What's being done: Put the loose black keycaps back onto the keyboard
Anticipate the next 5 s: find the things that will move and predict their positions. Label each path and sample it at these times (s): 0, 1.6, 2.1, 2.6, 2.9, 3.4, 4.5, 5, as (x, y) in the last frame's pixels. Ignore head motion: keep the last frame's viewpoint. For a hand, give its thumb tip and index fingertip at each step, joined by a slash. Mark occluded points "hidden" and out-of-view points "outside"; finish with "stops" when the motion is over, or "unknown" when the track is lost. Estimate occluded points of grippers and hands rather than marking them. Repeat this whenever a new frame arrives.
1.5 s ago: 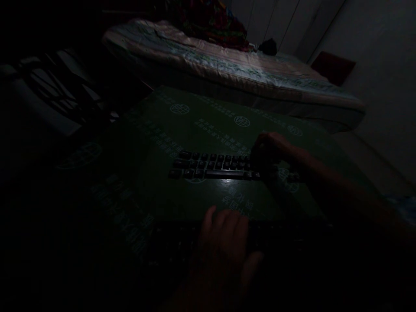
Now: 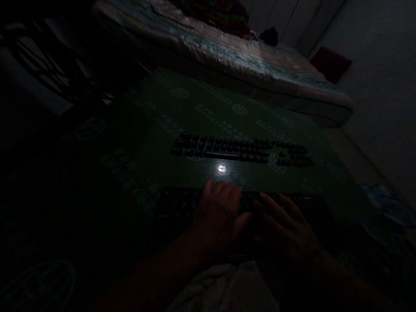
left hand: (247, 214)/(242, 199) (253, 216)/(248, 198) (254, 214)/(248, 196) (254, 213)/(249, 199) (255, 214)/(249, 199) (256, 214)/(249, 200) (258, 216)/(256, 201) (259, 217)/(257, 196)

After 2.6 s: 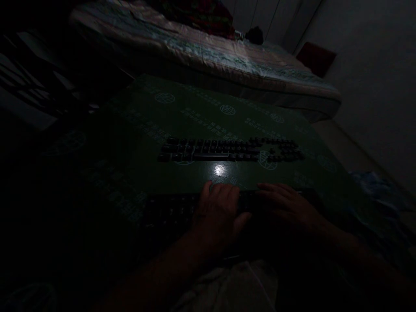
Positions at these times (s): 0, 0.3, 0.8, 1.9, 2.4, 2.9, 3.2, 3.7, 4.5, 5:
small black keycap: hidden hidden hidden hidden hidden (247, 144) (257, 139) hidden hidden hidden
left hand: (246, 214)/(240, 200) (247, 215)/(240, 200) (247, 215)/(240, 201) (251, 217)/(248, 201) (251, 217)/(248, 196) (251, 217)/(249, 195) (251, 215)/(249, 197) (253, 212)/(250, 199) stops
right hand: (269, 209)/(256, 210) (266, 212)/(254, 209) (265, 214)/(250, 213) (274, 151)/(270, 152) (254, 140)/(249, 139) (250, 140)/(248, 139) (259, 135)/(256, 135) (287, 208)/(278, 202) (272, 214)/(263, 212) (268, 227)/(262, 225)

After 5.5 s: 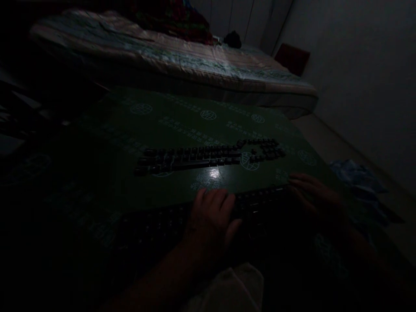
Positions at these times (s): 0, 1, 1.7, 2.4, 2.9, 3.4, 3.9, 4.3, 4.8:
black keycap: (239, 145) (239, 145) hidden hidden (246, 138) hidden hidden hidden hidden
left hand: (235, 218)/(236, 202) (237, 219)/(241, 213) (239, 222)/(241, 215) (238, 222)/(243, 214) (239, 221)/(244, 214) (242, 221)/(244, 216) stops
right hand: (293, 190)/(288, 184) (242, 145)/(242, 144) unknown

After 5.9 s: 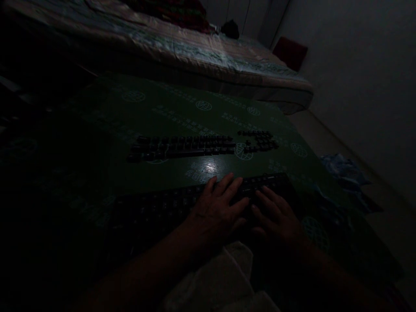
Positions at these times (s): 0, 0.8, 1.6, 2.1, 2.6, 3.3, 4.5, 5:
right hand: (254, 226)/(253, 211) (253, 219)/(252, 202) (253, 216)/(252, 200) (257, 225)/(254, 209) (252, 218)/(253, 203) (251, 213)/(249, 200) (254, 214)/(252, 200) (253, 218)/(250, 204)

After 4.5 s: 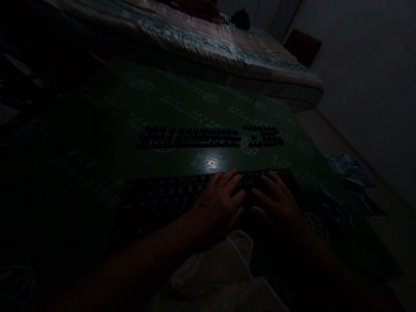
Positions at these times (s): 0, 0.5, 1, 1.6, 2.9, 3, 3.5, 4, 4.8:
right hand: (255, 206)/(254, 192) (254, 210)/(252, 196) (258, 211)/(255, 197) (253, 206)/(251, 192) (262, 215)/(259, 204) (260, 215)/(258, 205) (260, 208)/(257, 195) (258, 205)/(255, 193) (260, 209)/(257, 196)

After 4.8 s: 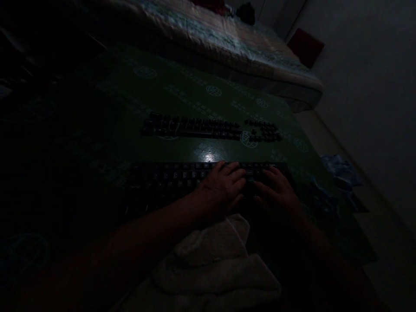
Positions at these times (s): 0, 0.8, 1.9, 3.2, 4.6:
right hand: (257, 197)/(254, 186) (252, 191)/(249, 182) (256, 202)/(254, 195) (254, 193)/(251, 184) (273, 181)/(268, 174)

